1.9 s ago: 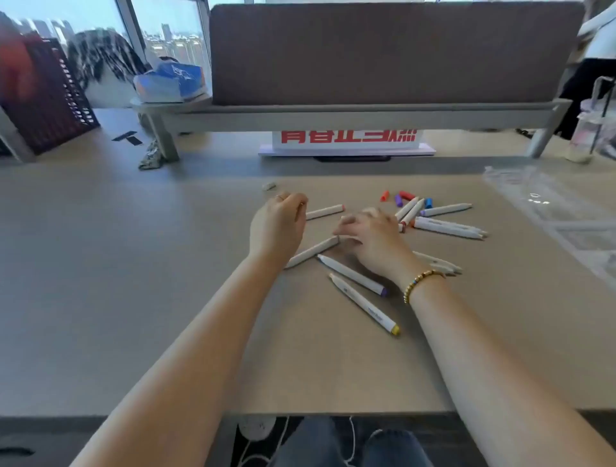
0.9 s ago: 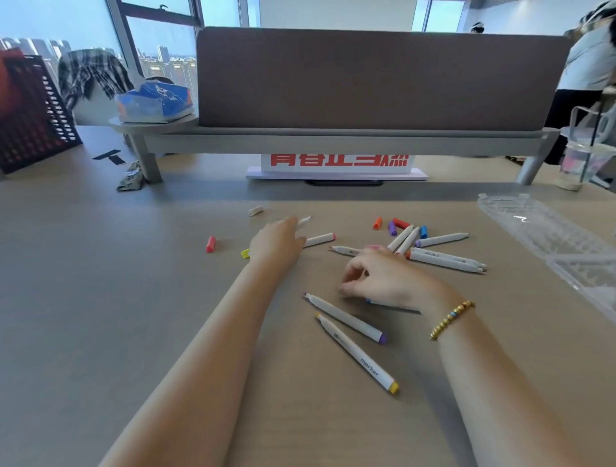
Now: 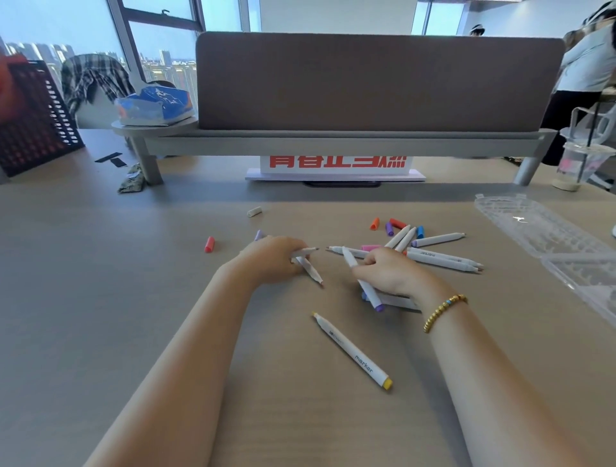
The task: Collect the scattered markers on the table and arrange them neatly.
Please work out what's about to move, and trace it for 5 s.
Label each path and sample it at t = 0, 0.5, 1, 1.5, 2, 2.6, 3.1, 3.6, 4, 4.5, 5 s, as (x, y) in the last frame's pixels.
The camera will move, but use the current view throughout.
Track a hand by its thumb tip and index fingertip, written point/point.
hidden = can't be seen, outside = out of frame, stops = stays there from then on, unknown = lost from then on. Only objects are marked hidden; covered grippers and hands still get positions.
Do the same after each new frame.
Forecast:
bunch of white markers: (304, 262) (308, 236) (281, 225) (270, 239) (370, 258) (403, 278) (362, 235) (370, 236) (394, 217) (415, 229) (403, 218)
bunch of white markers: (363, 279) (356, 240) (362, 221) (332, 306) (460, 258) (486, 250) (422, 247) (454, 249) (447, 241) (451, 241) (463, 232)
left hand: (294, 258)/(307, 253) (299, 247)/(295, 251) (284, 238)/(283, 244) (272, 256)/(270, 257) (382, 277)/(378, 274) (389, 283)/(380, 269) (359, 249)/(352, 251) (368, 254)/(368, 258) (389, 232)/(382, 230) (402, 242)/(394, 234) (407, 234)/(400, 243)
right hand: (351, 268)/(360, 279) (357, 245)/(358, 241) (361, 233)/(369, 224) (332, 329)/(355, 326) (447, 255)/(450, 269) (479, 244)/(480, 259) (436, 259)/(425, 250) (464, 258)/(454, 252) (424, 247)/(464, 249) (467, 266)/(464, 255) (464, 249)/(464, 244)

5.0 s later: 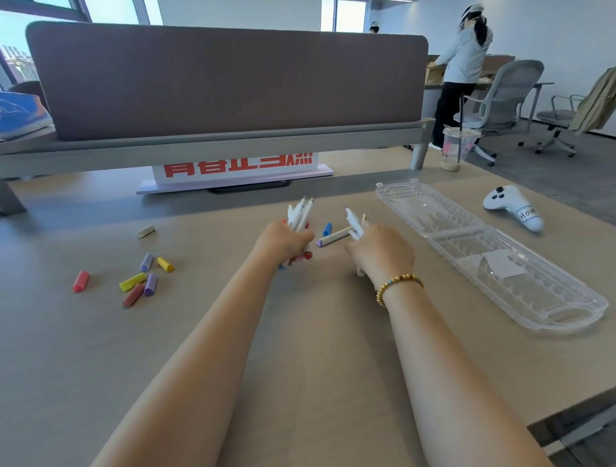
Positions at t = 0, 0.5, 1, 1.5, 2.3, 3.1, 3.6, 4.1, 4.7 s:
bunch of white markers: (297, 220) (269, 226) (278, 231) (274, 233) (230, 224) (166, 250) (199, 277) (204, 301) (214, 296)
bunch of white markers: (355, 225) (324, 223) (339, 239) (345, 232) (306, 209) (246, 237) (233, 264) (233, 296) (234, 291)
left hand: (306, 234)/(299, 244) (280, 228)/(279, 229) (287, 239)/(289, 229) (284, 241)/(285, 228) (247, 223)/(245, 226) (183, 253)/(176, 257) (189, 292)/(177, 284) (183, 284)/(168, 264) (197, 291)/(177, 265)
right hand: (359, 241)/(361, 235) (321, 238)/(330, 237) (353, 252)/(349, 251) (355, 256)/(353, 242) (293, 216)/(295, 210) (219, 247)/(232, 246) (230, 285)/(240, 276) (231, 266)/(248, 266) (236, 274)/(239, 273)

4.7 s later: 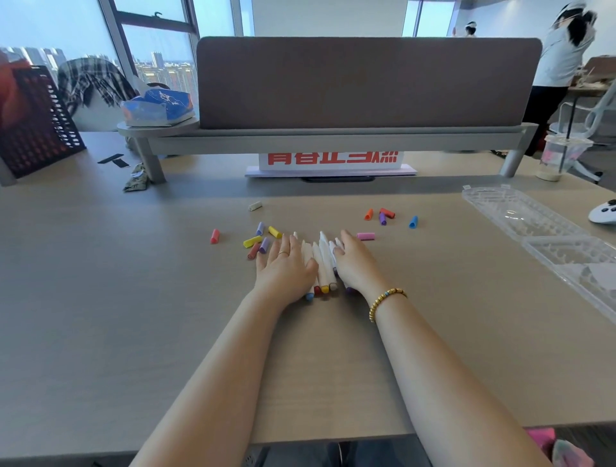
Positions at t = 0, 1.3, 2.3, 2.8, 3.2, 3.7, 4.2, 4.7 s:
bunch of white markers: (310, 265) (298, 262) (300, 256) (300, 262) stops
bunch of white markers: (329, 262) (333, 262) (332, 254) (343, 257) stops
pink, yellow and lilac marker caps: (259, 241) (259, 241) (259, 241) (259, 241) (269, 230) (275, 222) (274, 222) (269, 218)
red, orange and blue marker caps: (384, 218) (384, 218) (384, 218) (384, 218) (373, 209) (377, 205) (379, 208) (373, 211)
left hand: (305, 255)/(287, 233) (324, 266)/(310, 237) (305, 253)/(310, 236) (270, 232)/(239, 216) (276, 228)/(257, 209) (277, 220)/(280, 219) (288, 222)/(290, 222) (285, 212)/(266, 197)
right hand: (337, 246)/(336, 247) (340, 246)/(340, 231) (319, 271)/(325, 236) (352, 236)/(358, 211) (364, 228)/(363, 207) (360, 223)/(355, 222) (366, 219)/(365, 208) (364, 215)/(371, 200)

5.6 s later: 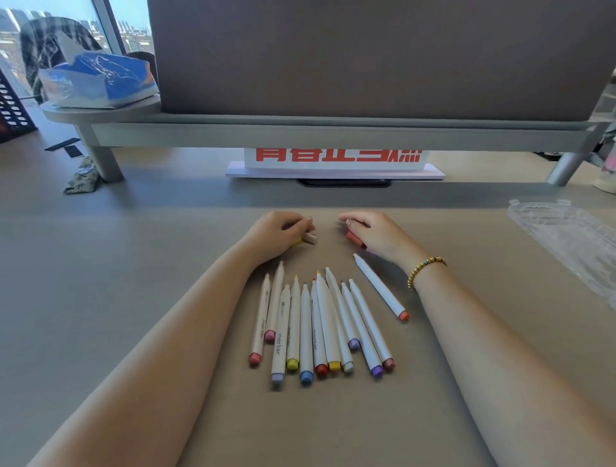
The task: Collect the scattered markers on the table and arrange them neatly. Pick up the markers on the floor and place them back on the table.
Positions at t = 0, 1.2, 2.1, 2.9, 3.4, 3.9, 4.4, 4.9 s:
bunch of white markers: (291, 325) (287, 304) (291, 289) (287, 296) (287, 296) hidden hidden hidden
bunch of white markers: (352, 320) (340, 308) (353, 309) (358, 316) (358, 316) hidden hidden hidden
pink, yellow and lilac marker caps: (306, 237) (288, 246) (288, 246) (288, 246) (288, 246) hidden hidden hidden
left hand: (308, 219)/(314, 226) (339, 355)/(334, 295) (351, 349)/(341, 294) (335, 331)/(337, 300) outside unknown
right hand: (349, 220)/(337, 215) (358, 302)/(352, 285) (369, 321)/(368, 287) (408, 360)/(403, 312) outside unknown

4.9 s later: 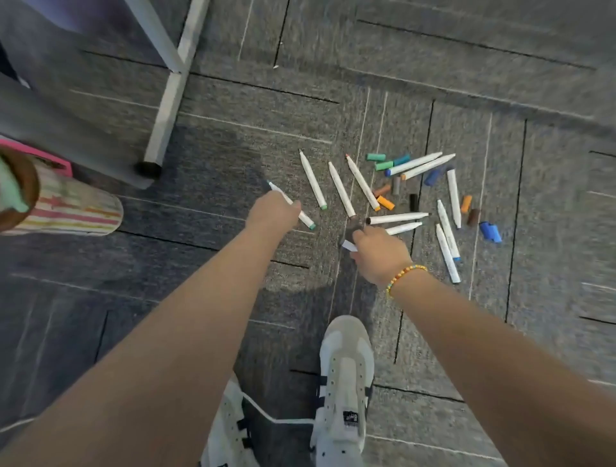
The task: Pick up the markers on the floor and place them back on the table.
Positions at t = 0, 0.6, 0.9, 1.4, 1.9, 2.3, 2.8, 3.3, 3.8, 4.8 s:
bunch of white markers: (293, 206) (286, 184) (308, 168) (330, 165) (329, 157) (355, 166) (347, 180) (445, 62) (428, 139) (432, 165)
bunch of white markers: (385, 229) (363, 246) (359, 248) (356, 235) (396, 229) (411, 230) (413, 238) (503, 204) (483, 239) (439, 237)
left hand: (297, 201)/(286, 216) (285, 201)/(276, 206) (324, 176)/(298, 182) (341, 184)/(309, 174) (332, 181)/(315, 170) (367, 177)/(346, 187) (343, 194)/(332, 198) (432, 101)/(410, 93) (404, 150)/(396, 145) (409, 175)/(409, 169)
right hand: (354, 248)/(359, 237) (350, 252)/(353, 233) (387, 232)/(384, 231) (357, 233)/(355, 251) (412, 215)/(417, 243) (396, 224)/(420, 240) (400, 240)/(411, 251) (511, 214)/(503, 222) (485, 249)/(489, 254) (439, 243)/(451, 239)

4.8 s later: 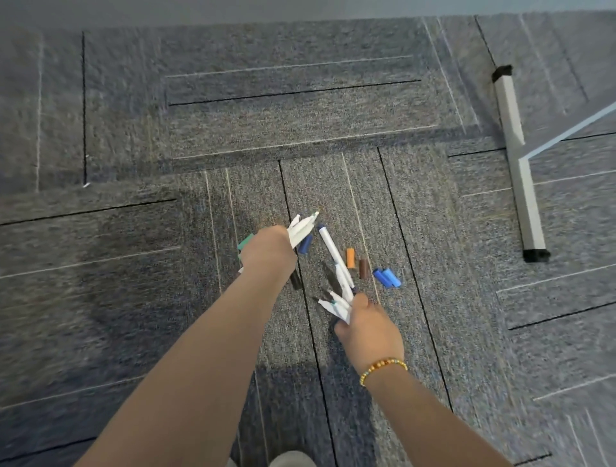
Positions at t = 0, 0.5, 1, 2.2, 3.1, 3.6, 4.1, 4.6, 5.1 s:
bunch of white markers: (301, 229) (250, 207) (223, 223) (244, 231) hidden hidden hidden hidden hidden
bunch of white markers: (339, 302) (328, 229) (301, 275) (325, 255) hidden hidden hidden hidden hidden
left hand: (279, 251)/(279, 243) (261, 225)/(256, 231) (236, 241)/(224, 244) (251, 259)/(245, 257) unknown
right hand: (337, 316)/(350, 303) (329, 247)/(338, 241) (328, 286)/(321, 261) (307, 276)/(325, 275) unknown

